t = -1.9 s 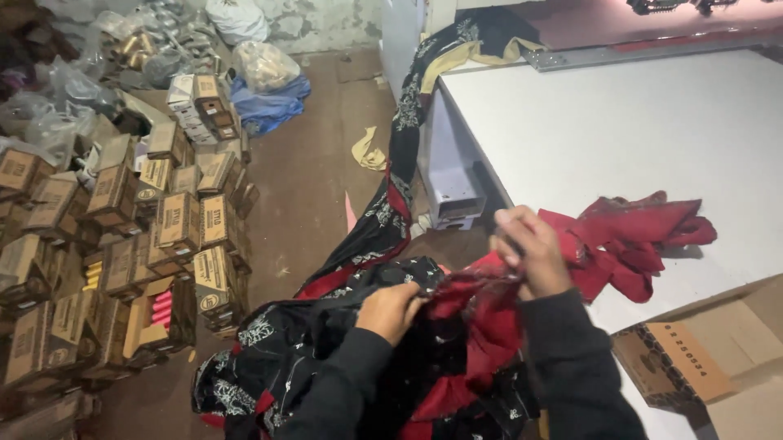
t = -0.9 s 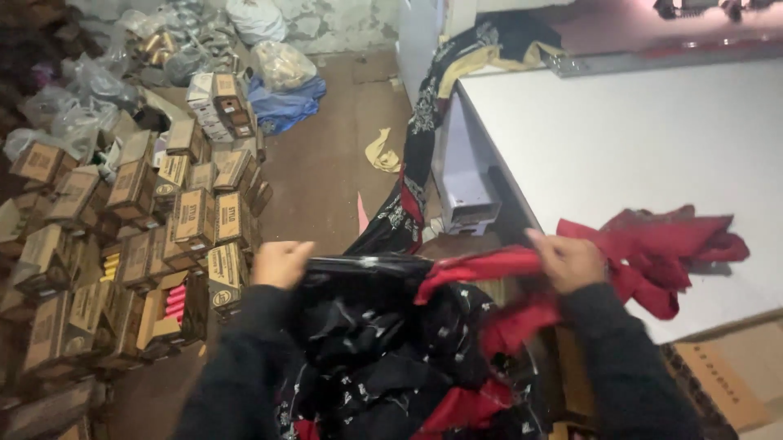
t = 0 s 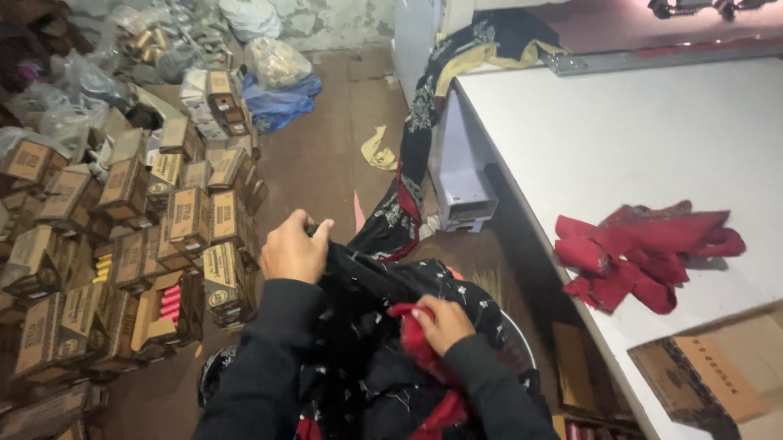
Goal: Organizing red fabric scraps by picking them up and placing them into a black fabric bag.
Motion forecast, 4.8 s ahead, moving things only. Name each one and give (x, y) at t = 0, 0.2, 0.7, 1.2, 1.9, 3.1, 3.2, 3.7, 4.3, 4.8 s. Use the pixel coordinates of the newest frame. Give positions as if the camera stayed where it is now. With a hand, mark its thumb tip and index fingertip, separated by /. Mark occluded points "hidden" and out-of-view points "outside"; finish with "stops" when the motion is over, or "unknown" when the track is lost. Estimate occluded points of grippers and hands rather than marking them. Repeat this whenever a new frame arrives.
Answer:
black embroidered fabric: (365, 330) (356, 337) (373, 337) (372, 325) (358, 323) (362, 337) (367, 336) (363, 329) (373, 352) (387, 335)
long red fabric strip: (426, 348) (431, 338) (453, 336) (518, 309) (406, 344) (460, 327) (452, 358) (439, 366) (446, 364) (441, 315)
left hand: (329, 225)/(313, 233) (422, 274)/(413, 269) (372, 243)/(354, 265) (292, 218)/(290, 242) (324, 198)/(322, 241) (358, 215)/(353, 244) (371, 215)/(366, 248) (339, 235)/(325, 267) (406, 299)/(399, 295) (401, 190)/(403, 222)
right hand: (416, 314)/(415, 309) (418, 294)/(417, 294) (441, 279)/(448, 273) (545, 239)/(559, 243) (395, 307)/(391, 308) (472, 270)/(486, 279) (424, 291)/(438, 280) (435, 294)/(436, 295) (438, 284)/(438, 281) (433, 236)/(429, 221)

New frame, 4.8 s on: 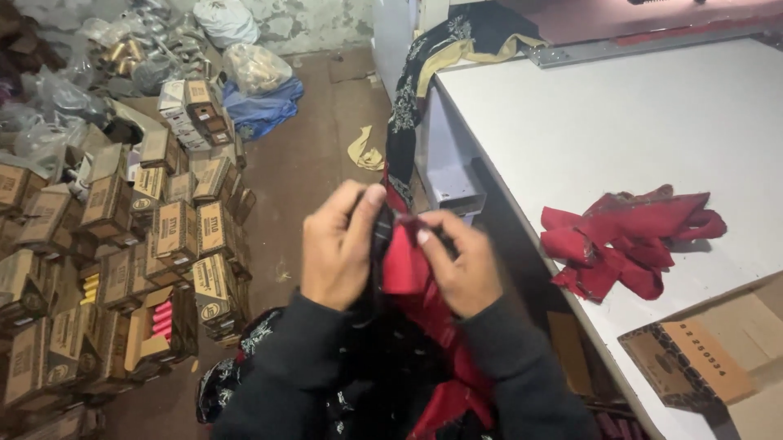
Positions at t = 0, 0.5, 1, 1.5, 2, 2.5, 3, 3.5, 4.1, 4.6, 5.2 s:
black embroidered fabric: (373, 336) (370, 353) (365, 337) (330, 342) (379, 343) (361, 329) (353, 326) (343, 340) (358, 336) (357, 333) (331, 340)
long red fabric strip: (428, 312) (421, 321) (442, 384) (431, 334) (432, 319) (417, 383) (422, 359) (424, 363) (426, 346) (417, 360) (430, 336)
left hand: (378, 189)/(383, 221) (407, 257)/(398, 276) (360, 236)/(355, 270) (406, 281)/(396, 276) (369, 264)/(363, 283) (339, 226)/(340, 265) (307, 240)/(296, 259) (399, 290)/(394, 322) (325, 265)/(329, 296) (326, 277)/(321, 290) (397, 274)/(391, 308)
right hand: (416, 233)/(411, 218) (418, 257)/(432, 281) (413, 301)/(418, 280) (420, 291)/(416, 293) (444, 269)/(458, 286) (386, 334)/(397, 312) (425, 308)/(422, 317) (421, 284)/(427, 315) (438, 290)/(447, 286) (412, 302)/(419, 314) (437, 275)/(453, 299)

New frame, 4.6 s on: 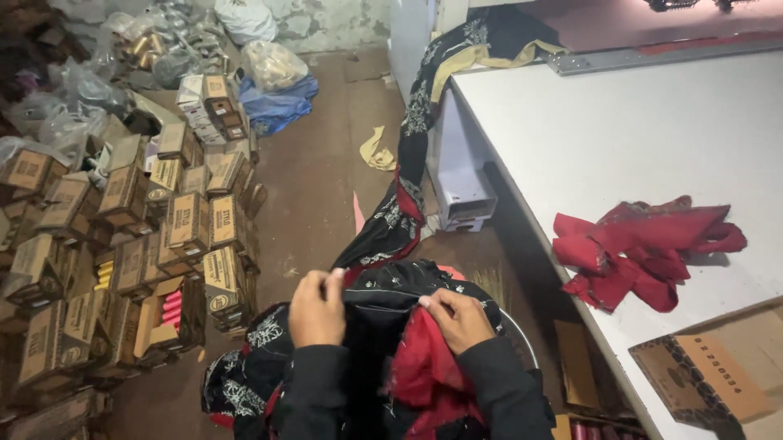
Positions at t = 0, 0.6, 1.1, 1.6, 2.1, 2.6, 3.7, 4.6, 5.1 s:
black embroidered fabric: (367, 330) (343, 335) (378, 334) (391, 328) (382, 328) (390, 314) (392, 324) (349, 340) (349, 340)
long red fabric strip: (426, 361) (440, 337) (517, 331) (451, 410) (447, 395) (475, 382) (497, 335) (462, 304) (423, 347)
left hand: (338, 272)/(333, 285) (410, 273)/(401, 307) (304, 248)/(305, 270) (376, 244)/(366, 280) (378, 258)/(356, 289) (329, 252)/(327, 276) (322, 261)/(332, 283) (398, 314)/(397, 313) (415, 307)/(420, 305)
right hand: (423, 302)/(429, 315) (449, 276)/(464, 301) (562, 247)/(558, 282) (436, 319)/(419, 283) (433, 331)/(431, 333) (447, 316)/(453, 316) (530, 250)/(531, 281) (527, 272)/(536, 254) (432, 317)/(423, 316)

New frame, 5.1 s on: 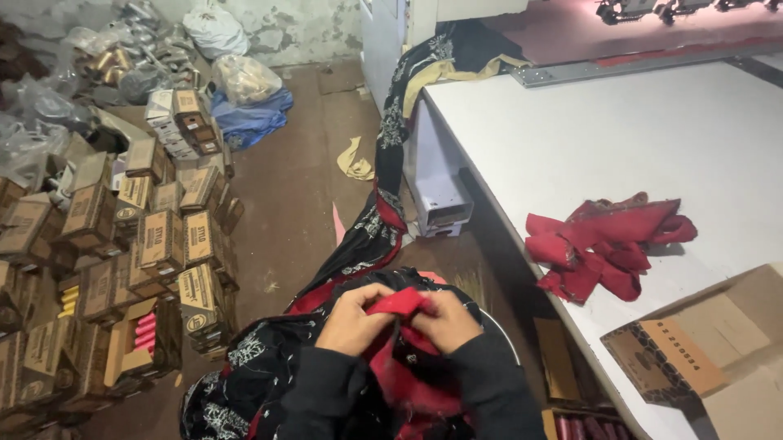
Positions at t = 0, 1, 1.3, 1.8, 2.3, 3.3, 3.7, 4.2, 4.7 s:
long red fabric strip: (404, 348) (441, 322) (408, 327) (454, 303) (409, 306) (414, 319) (445, 293) (439, 303) (459, 294)
left hand: (395, 311)/(399, 309) (383, 319)/(383, 314) (400, 277)/(407, 282) (421, 348)/(419, 343) (394, 293)/(402, 281) (408, 287)/(408, 269) (430, 358)/(425, 288) (399, 292)/(398, 279) (439, 381)/(430, 367)
right hand: (412, 320)/(403, 320) (491, 273)/(479, 246) (397, 331)/(402, 317) (499, 247)/(493, 254) (369, 317)/(376, 270) (369, 320)/(373, 288) (429, 266)/(408, 252) (392, 284)/(410, 254) (445, 264)/(440, 228)

